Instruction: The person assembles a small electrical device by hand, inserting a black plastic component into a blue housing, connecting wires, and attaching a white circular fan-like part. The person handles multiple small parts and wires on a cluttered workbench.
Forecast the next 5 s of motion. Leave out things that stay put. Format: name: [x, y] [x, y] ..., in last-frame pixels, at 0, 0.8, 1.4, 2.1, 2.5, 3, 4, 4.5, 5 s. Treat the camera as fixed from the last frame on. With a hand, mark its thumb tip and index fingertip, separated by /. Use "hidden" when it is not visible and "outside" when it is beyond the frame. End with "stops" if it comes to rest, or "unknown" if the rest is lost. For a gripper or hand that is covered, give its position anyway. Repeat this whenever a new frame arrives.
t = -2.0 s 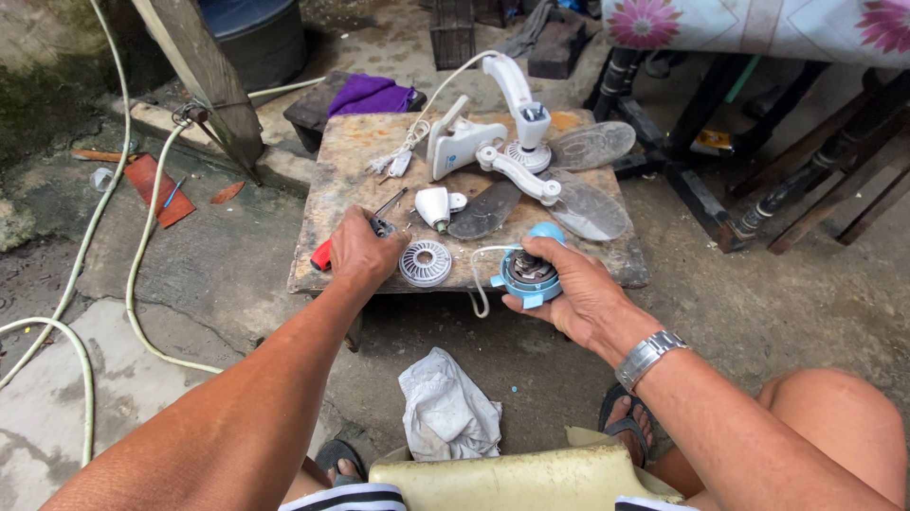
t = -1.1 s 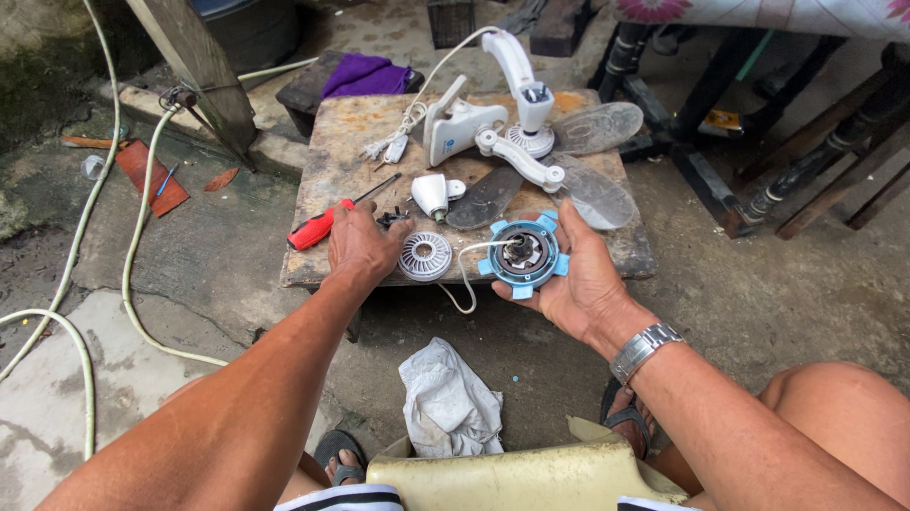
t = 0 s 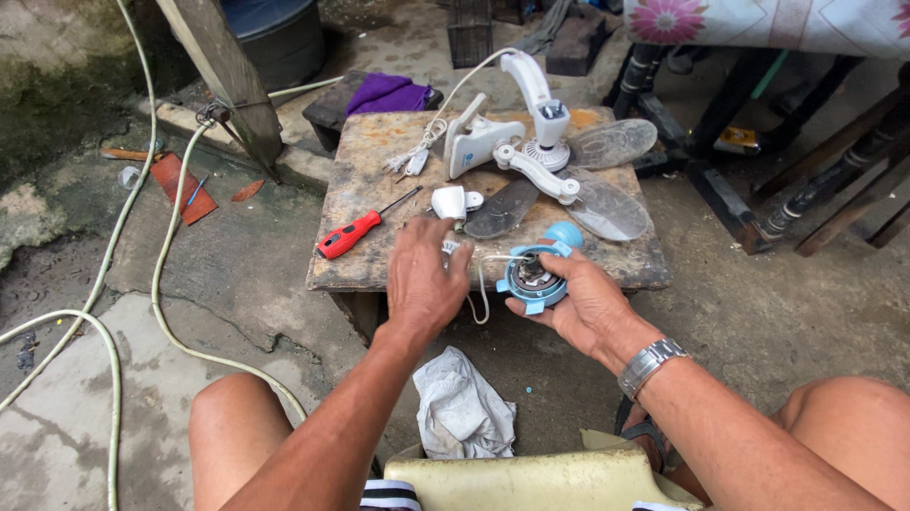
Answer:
blue round motor housing with white cord: [536, 278] [532, 260] [528, 202] [525, 162] [527, 168] [527, 175] [522, 202] [521, 253] [517, 260]
white round slotted motor cover: [449, 254] [438, 261] [435, 250] [411, 248] [411, 242] [407, 243] [431, 239] [431, 241] [460, 254]
left hand: [478, 255]/[457, 225] [455, 278]/[424, 238] [411, 232]/[442, 234] [382, 239]/[424, 228] [384, 228]/[427, 218] [378, 228]/[424, 217] [406, 218]/[434, 206] [433, 208]/[430, 170] [470, 229]/[464, 187]
right hand: [545, 252]/[534, 246] [528, 224]/[524, 228] [532, 152]/[518, 160] [545, 101]/[510, 112] [542, 106]/[502, 119] [541, 110]/[501, 124] [523, 149]/[518, 158] [503, 199]/[507, 204] [498, 208]/[498, 215]

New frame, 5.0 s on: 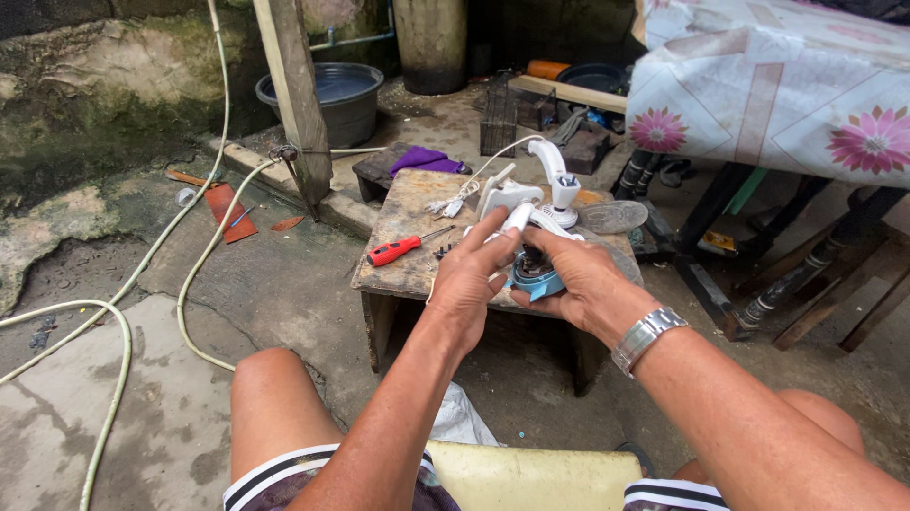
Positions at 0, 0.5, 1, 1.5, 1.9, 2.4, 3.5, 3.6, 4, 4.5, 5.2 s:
blue round motor housing with white cord: [536, 273] [545, 260] [543, 258] [542, 255] [541, 257] [542, 263] [544, 271] [544, 271] [544, 270] [541, 271] [550, 285]
white round slotted motor cover: [516, 223] [532, 250] [529, 252] [528, 250] [527, 253] [532, 256] [534, 265] [534, 265] [534, 265] [531, 267] [540, 275]
left hand: [511, 231]/[504, 212] [549, 280]/[521, 216] [558, 276]/[508, 215] [559, 271]/[507, 215] [563, 278]/[508, 220] [572, 289]/[514, 225] [566, 295]/[517, 238] [566, 296]/[516, 238] [558, 295]/[505, 240] [551, 295]/[501, 245] [532, 277]/[527, 265]
right hand: [529, 229]/[525, 237] [611, 213]/[536, 226] [610, 217]/[535, 223] [608, 211]/[533, 215] [601, 206]/[531, 212] [565, 219]/[527, 222] [551, 258]/[536, 244] [549, 260]/[533, 240] [544, 263]/[531, 244] [536, 273]/[528, 245] [532, 287]/[531, 262]

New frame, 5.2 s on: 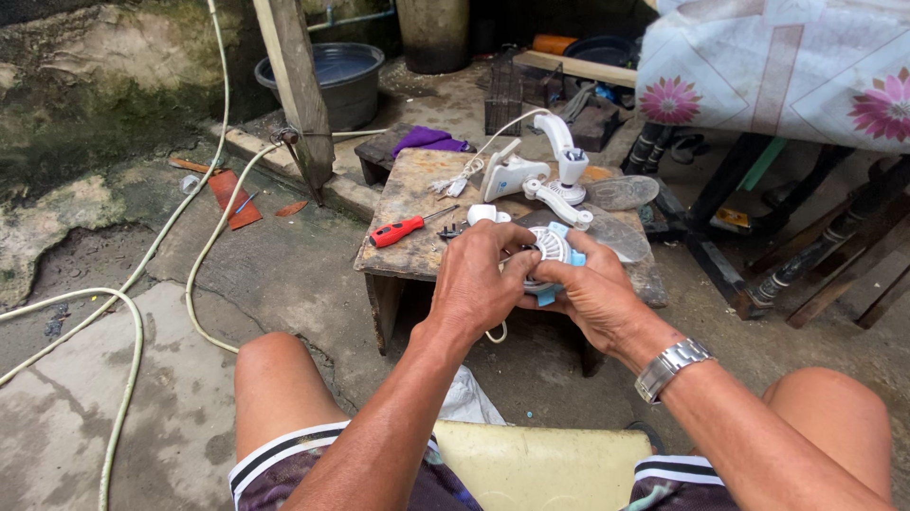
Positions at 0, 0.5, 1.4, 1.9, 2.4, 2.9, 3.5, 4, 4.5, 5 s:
blue round motor housing with white cord: [549, 263] [543, 258] [548, 261] [551, 258] [549, 255] [547, 256] [546, 248] [542, 232] [542, 229] [551, 234]
white round slotted motor cover: [539, 253] [532, 248] [536, 250] [542, 248] [539, 245] [537, 244] [534, 238] [527, 228] [527, 226] [537, 227]
left hand: [530, 254]/[526, 242] [519, 243]/[509, 242] [529, 243]/[509, 247] [524, 251]/[527, 238] [527, 247]/[520, 234] [528, 244]/[518, 236] [523, 234]/[507, 229] [541, 231]/[502, 203] [547, 246]/[517, 215] [553, 244]/[524, 225]
right hand: [531, 265]/[530, 240] [518, 261]/[528, 227] [524, 263]/[536, 231] [530, 262]/[538, 229] [528, 259]/[533, 228] [526, 260]/[530, 228] [524, 251]/[529, 219] [522, 254]/[536, 201] [565, 234]/[536, 195] [580, 211]/[554, 198]

